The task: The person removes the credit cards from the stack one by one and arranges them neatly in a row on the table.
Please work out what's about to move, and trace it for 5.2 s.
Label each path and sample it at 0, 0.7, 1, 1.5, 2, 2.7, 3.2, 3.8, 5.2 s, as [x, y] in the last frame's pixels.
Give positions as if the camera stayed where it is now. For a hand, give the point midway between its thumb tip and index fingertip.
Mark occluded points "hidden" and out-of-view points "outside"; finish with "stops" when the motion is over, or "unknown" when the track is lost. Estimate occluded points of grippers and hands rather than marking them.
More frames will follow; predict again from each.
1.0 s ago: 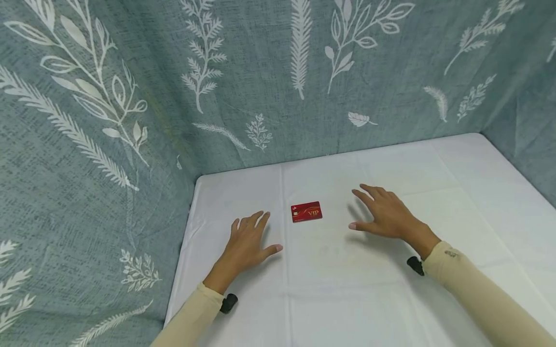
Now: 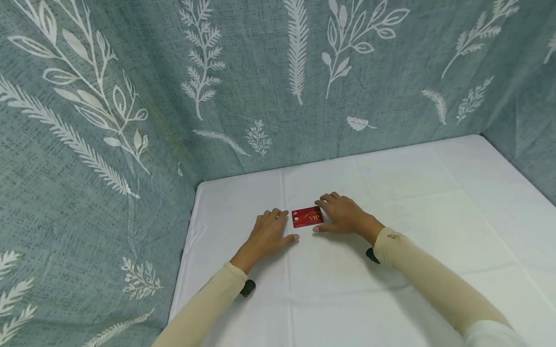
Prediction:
red VIP card: [308, 217] [307, 216] [308, 215] [307, 216] [306, 215] [307, 214] [302, 217] [298, 227] [290, 240]
left hand: [281, 223] [286, 217] [289, 216] [289, 218] [289, 218] [287, 217] [284, 219] [278, 231] [268, 243]
right hand: [303, 215] [300, 215] [301, 215] [301, 216] [301, 215] [300, 215] [298, 216] [294, 227] [286, 238]

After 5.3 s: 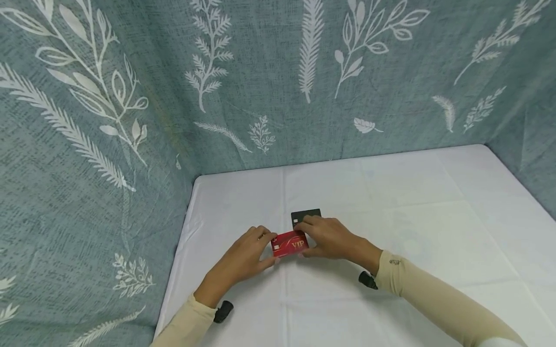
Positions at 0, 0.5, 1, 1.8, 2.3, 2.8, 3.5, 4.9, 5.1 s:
red VIP card: [289, 243] [288, 250] [285, 253] [278, 254] [275, 257] [272, 260] stops
left hand: [267, 246] [265, 252] [263, 254] [258, 255] [256, 256] [252, 259] stops
right hand: [286, 241] [285, 247] [283, 249] [276, 251] [275, 253] [271, 256] stops

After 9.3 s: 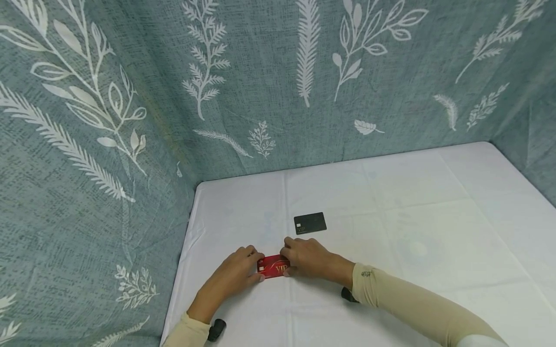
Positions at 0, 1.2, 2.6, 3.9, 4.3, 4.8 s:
left hand: [253, 265] [265, 252] [275, 235] [285, 224] stops
right hand: [272, 262] [298, 239] [304, 230] [304, 223] stops

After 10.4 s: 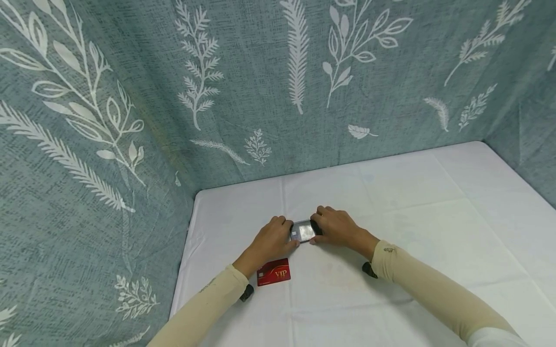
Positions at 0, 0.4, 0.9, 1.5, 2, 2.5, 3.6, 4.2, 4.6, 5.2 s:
black chip card: [306, 230] [305, 232] [305, 233] [306, 234] [306, 236] [307, 239] [309, 245] [310, 248] [309, 250] [310, 253]
left hand: [284, 231] [284, 234] [284, 234] [283, 235] [283, 238] [285, 240] [287, 246] [286, 249] [286, 251] [287, 254]
right hand: [300, 229] [300, 231] [300, 232] [300, 232] [300, 234] [301, 236] [303, 241] [304, 244] [304, 246] [305, 249]

